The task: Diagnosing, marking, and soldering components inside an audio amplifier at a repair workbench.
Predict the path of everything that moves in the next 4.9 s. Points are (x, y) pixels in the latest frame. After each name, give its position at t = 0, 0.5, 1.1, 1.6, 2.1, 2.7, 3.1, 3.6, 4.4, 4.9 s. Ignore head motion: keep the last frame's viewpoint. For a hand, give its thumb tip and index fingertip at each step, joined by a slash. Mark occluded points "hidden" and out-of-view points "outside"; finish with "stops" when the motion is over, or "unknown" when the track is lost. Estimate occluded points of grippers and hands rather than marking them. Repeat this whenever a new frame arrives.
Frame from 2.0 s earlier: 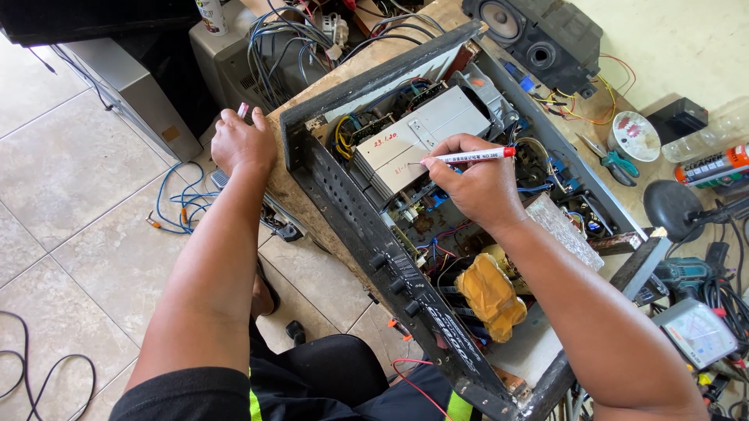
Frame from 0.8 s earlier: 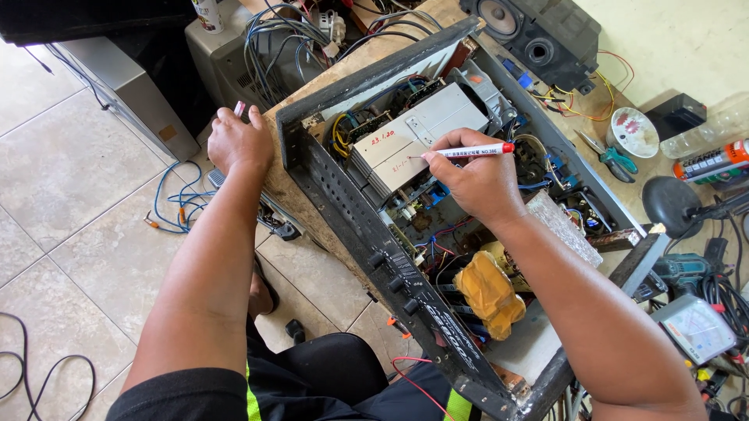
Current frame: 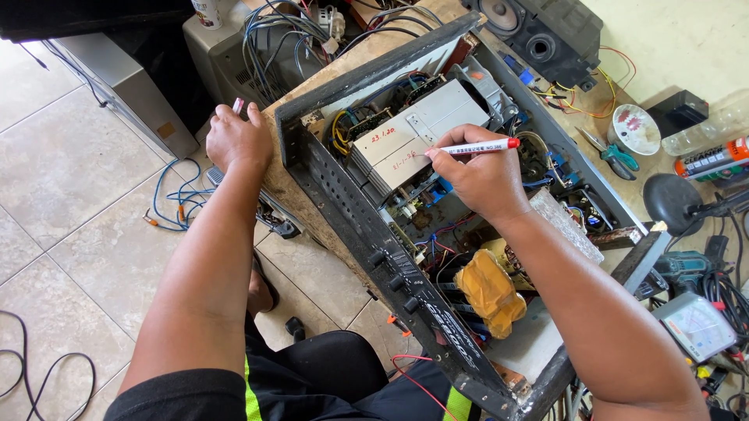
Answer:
red and white marker pen: (472, 147) (528, 121) (545, 127) (526, 121) (489, 114) (441, 106) (420, 111) (405, 106) (393, 108) (387, 112)
translucent pink marker cap: (238, 105) (231, 96) (363, 56) (351, 62) (348, 62) (358, 86) (357, 83) (351, 83) (355, 89) (353, 90)
left hand: (255, 107)/(233, 120) (232, 99)/(228, 113) (351, 60)/(360, 50) (363, 75)/(356, 54) (357, 75)/(353, 58) (364, 93)/(361, 75) (364, 92)/(362, 72) (363, 89)/(363, 76) (367, 96)/(368, 81) (368, 98)/(362, 80)
right hand: (433, 151)/(439, 148) (490, 109)/(488, 99) (516, 114)/(500, 100) (518, 110)/(512, 104) outside (452, 109)/(449, 97) (434, 112)/(432, 103) (429, 110)/(427, 96) (414, 114)/(409, 96) (388, 117)/(388, 96)

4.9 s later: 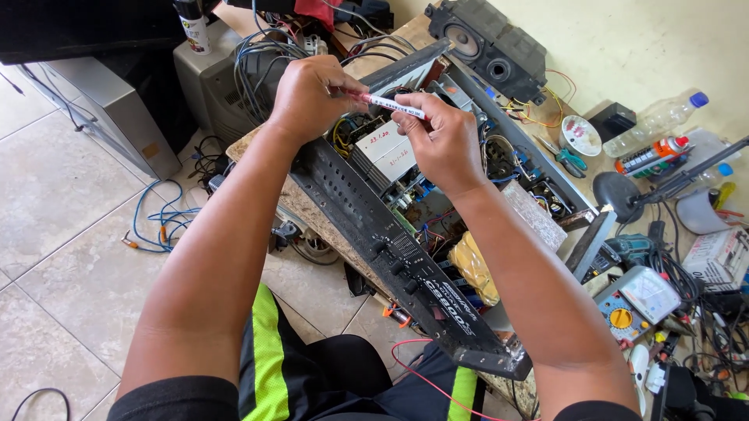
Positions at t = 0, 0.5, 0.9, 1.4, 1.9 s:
red and white marker pen: (401, 108) (501, 132) (639, 354) (661, 417) (741, 401)
translucent pink marker cap: (364, 97) (447, 105) (625, 312) (673, 398) (730, 378)
left hand: (372, 106)/(368, 91) (362, 96)/(361, 47) (346, 68)/(336, 58) unknown
right hand: (396, 116)/(395, 100) (506, 148)/(499, 125) (632, 357)/(649, 368) (638, 411)/(646, 404) (631, 363)/(635, 353)

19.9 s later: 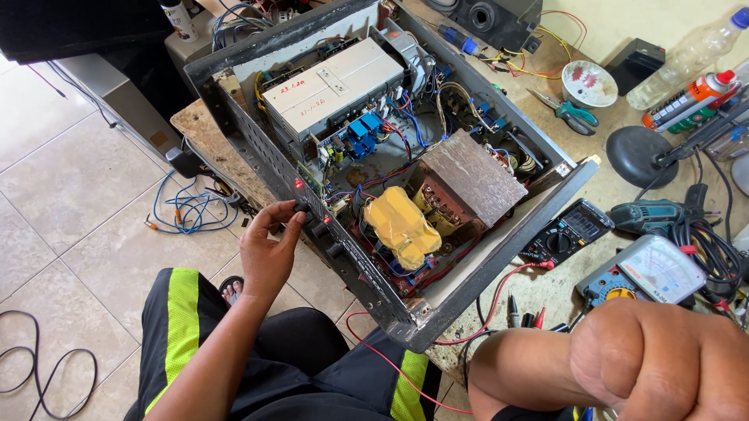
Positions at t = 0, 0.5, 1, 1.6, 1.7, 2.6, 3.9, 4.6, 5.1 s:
left hand: (302, 216)/(296, 206) (301, 215)/(296, 205) (302, 215)/(296, 206) (301, 215)/(297, 206) (302, 215)/(297, 206) (302, 223)/(294, 209) (288, 245)/(275, 247) outside outside/(252, 1)
right hand: outside/(700, 414) (661, 420)/(713, 399) (661, 413)/(717, 388) (664, 411)/(715, 390) (673, 417)/(707, 403) (716, 397)/(692, 406) (634, 92)/(578, 123) (466, 75)/(477, 79) (463, 73)/(479, 77)

